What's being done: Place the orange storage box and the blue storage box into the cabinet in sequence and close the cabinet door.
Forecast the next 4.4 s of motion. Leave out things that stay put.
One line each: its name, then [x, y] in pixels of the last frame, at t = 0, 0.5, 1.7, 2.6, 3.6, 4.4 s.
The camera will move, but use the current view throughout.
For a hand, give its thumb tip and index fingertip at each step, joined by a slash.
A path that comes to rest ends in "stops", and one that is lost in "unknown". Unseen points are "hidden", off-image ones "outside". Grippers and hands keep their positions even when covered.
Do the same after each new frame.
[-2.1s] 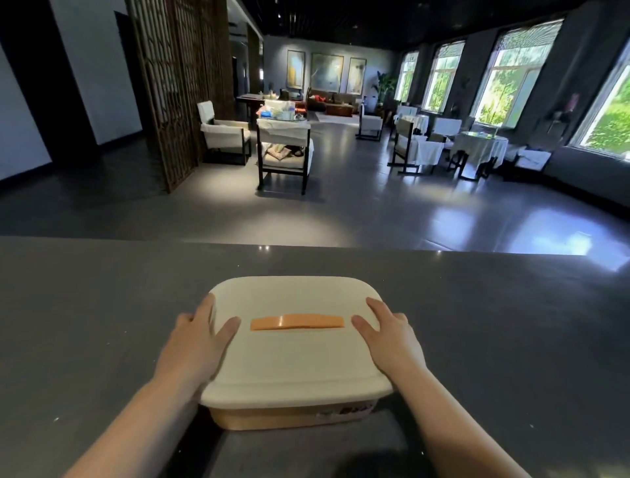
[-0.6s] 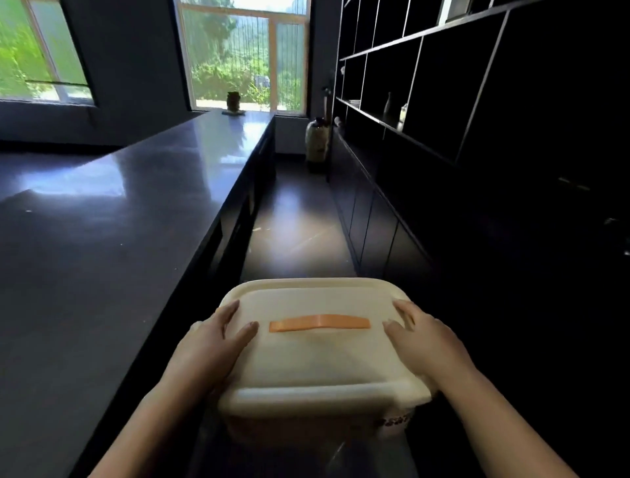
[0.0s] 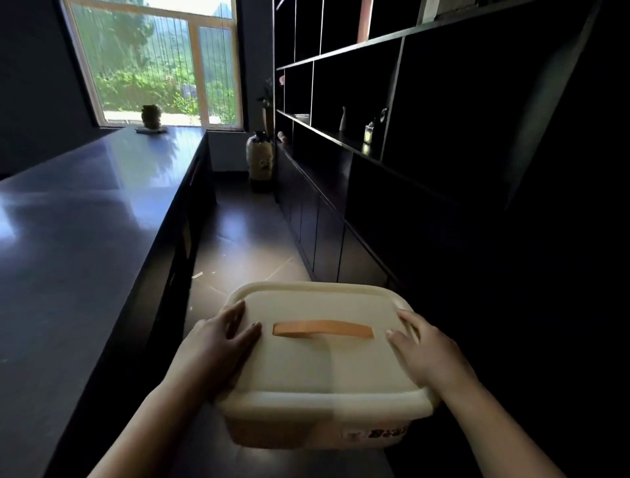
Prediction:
orange storage box with cream lid: [323, 355] [289, 231] [275, 163] [303, 154] [306, 149] hidden
left hand: [261, 321]/[243, 295] [254, 218]/[243, 210] [261, 158]/[257, 155] [299, 153]/[301, 150] [304, 155]/[312, 155] [274, 173]/[282, 173]
right hand: [386, 328]/[395, 305] [322, 218]/[329, 210] [293, 160]/[299, 158] [307, 157]/[320, 157] [303, 160]/[310, 159] [253, 176]/[252, 177]

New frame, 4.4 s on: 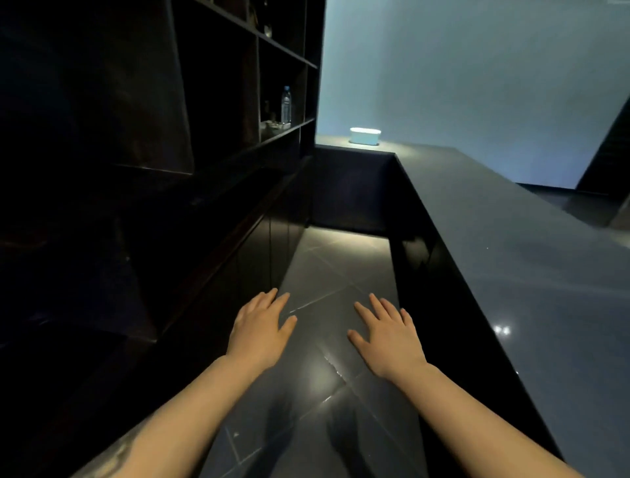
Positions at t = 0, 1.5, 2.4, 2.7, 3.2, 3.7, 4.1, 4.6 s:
blue storage box with cream lid: [365, 136] [365, 136] [365, 136] [365, 136] [363, 133] [363, 141] [343, 138] [330, 142]
left hand: [295, 311]/[286, 285] [338, 160]/[337, 159] [348, 137]/[347, 136] [347, 132]/[347, 131] [353, 127]/[352, 126] [353, 130]/[350, 128] [335, 129]/[329, 127] [333, 135]/[329, 132]
right hand: [348, 325]/[356, 295] [360, 165]/[364, 164] [363, 138]/[365, 138] [363, 135]/[365, 135] [371, 129]/[373, 127] [372, 132]/[375, 132] [350, 129]/[350, 128] [327, 135]/[319, 134]

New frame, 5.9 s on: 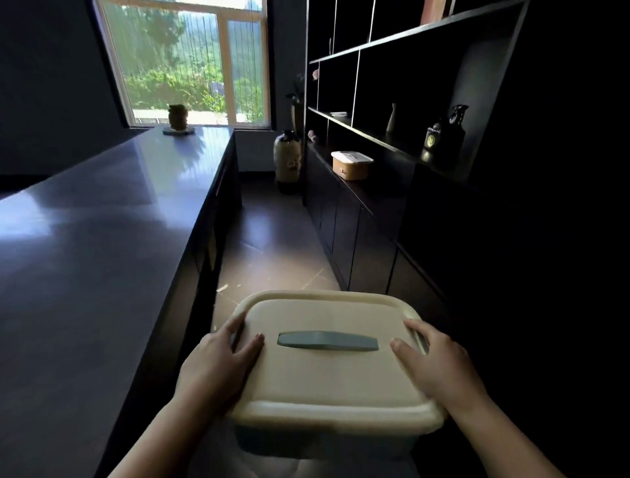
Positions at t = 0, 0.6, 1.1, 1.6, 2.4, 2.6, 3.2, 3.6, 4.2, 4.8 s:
blue storage box with cream lid: [330, 367] [325, 223] [324, 189] [359, 183] [368, 176] stops
dark cabinet door: [345, 237] [345, 237] [345, 237] [345, 237] [345, 237] [345, 237] [358, 263] [347, 256] [333, 243] [325, 233]
left hand: [262, 329]/[248, 300] [295, 198]/[288, 189] [304, 170]/[300, 164] [349, 167]/[349, 162] [352, 165]/[358, 163] [330, 181]/[336, 176] [332, 190]/[339, 187] [319, 185]/[321, 190] [286, 205]/[291, 210] [296, 203]/[306, 207]
right hand: [390, 339]/[402, 316] [355, 209]/[364, 205] [344, 180]/[353, 178] [365, 174]/[383, 178] [373, 175]/[379, 179] [338, 184]/[344, 184] [332, 191]/[342, 185] [316, 193]/[324, 187] [295, 202]/[305, 202] [303, 210]/[312, 208]

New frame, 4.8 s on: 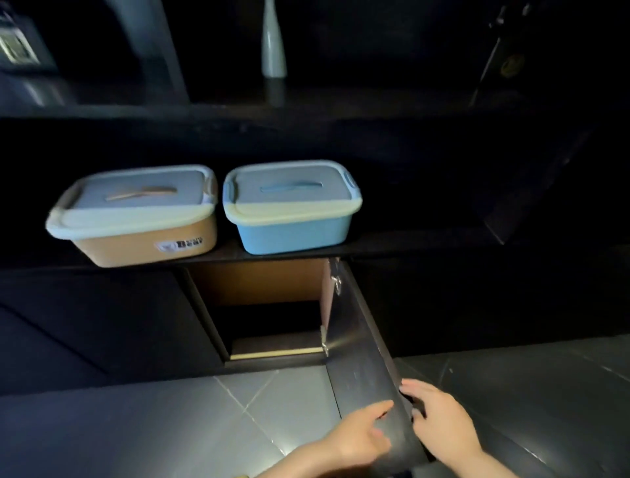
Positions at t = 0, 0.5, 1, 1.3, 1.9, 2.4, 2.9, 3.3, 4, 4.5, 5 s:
blue storage box with cream lid: [292, 205] [294, 208] [298, 210] [301, 242] [258, 357] [279, 341] [282, 334] [284, 319] stops
dark cabinet door: [366, 365] [363, 339] stops
dark cabinet door: [113, 325] [113, 325] [113, 325] [113, 325] [113, 325] [113, 325] [113, 325] [113, 325] [113, 325] [96, 339] [36, 385]
left hand: [385, 437]/[387, 397] [244, 206]/[233, 207] [255, 212]/[240, 206] [240, 253]/[225, 228] [207, 375]/[203, 350] [253, 359]/[245, 341] [263, 362]/[265, 342] [264, 345]/[265, 330] [160, 303]/[152, 289] [139, 327]/[121, 322] outside
right hand: [414, 410]/[393, 378] [326, 208]/[348, 196] [327, 202]/[346, 192] [333, 239]/[353, 230] [292, 357]/[301, 349] [296, 341]/[312, 330] [284, 354]/[280, 341] [286, 347]/[283, 333] [182, 296]/[189, 279] [154, 329]/[157, 335] outside

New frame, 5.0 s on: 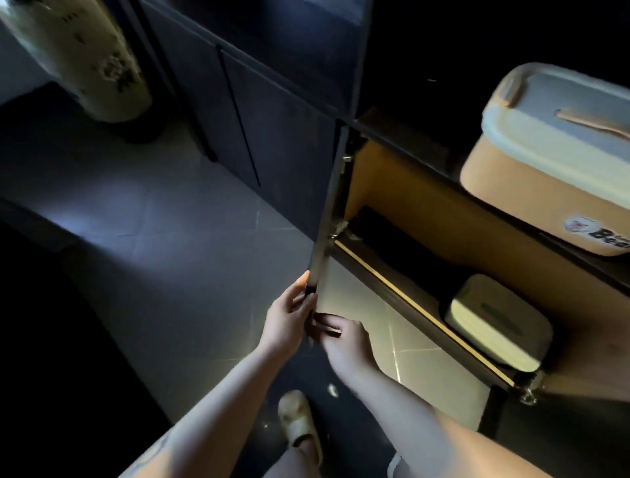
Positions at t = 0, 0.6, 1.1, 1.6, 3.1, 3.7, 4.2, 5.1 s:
orange storage box with cream lid: [561, 158] [561, 158] [588, 166] [551, 186] [407, 275] [418, 257] [426, 254] [426, 254]
dark cabinet door: [325, 232] [292, 221] [245, 224] [245, 224] [245, 224] [245, 224] [245, 224] [281, 207]
left hand: [313, 298]/[314, 275] [281, 251]/[272, 228] [568, 106]/[543, 73] [526, 133]/[490, 95] [379, 261]/[378, 244] [392, 262]/[393, 249] [368, 255]/[369, 242] [192, 248]/[203, 243]
right hand: [310, 327]/[307, 316] [344, 273]/[342, 245] outside outside [423, 291]/[443, 289] [406, 278]/[410, 263] [390, 260]/[392, 243] [209, 235]/[210, 226]

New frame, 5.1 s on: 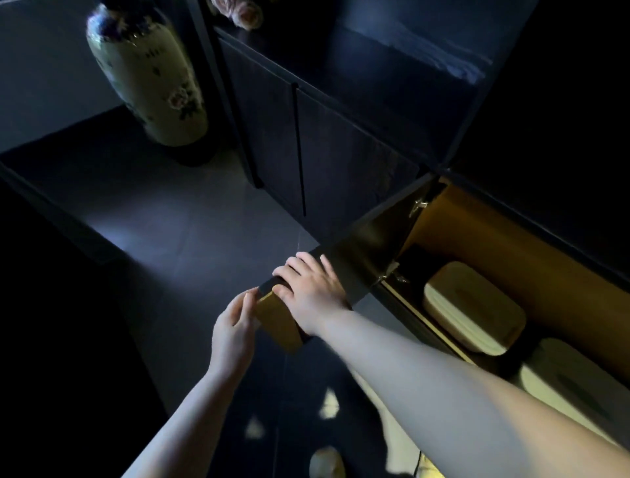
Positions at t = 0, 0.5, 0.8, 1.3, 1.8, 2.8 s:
dark cabinet door: [354, 256] [478, 305] [540, 293] [570, 309] [398, 276] [398, 276]
left hand: [256, 297]/[266, 290] [508, 418]/[503, 378] [627, 406]/[616, 342] outside outside [604, 422]/[611, 408]
right hand: [275, 283]/[274, 270] [543, 390]/[531, 356] [624, 343]/[602, 315] outside outside outside

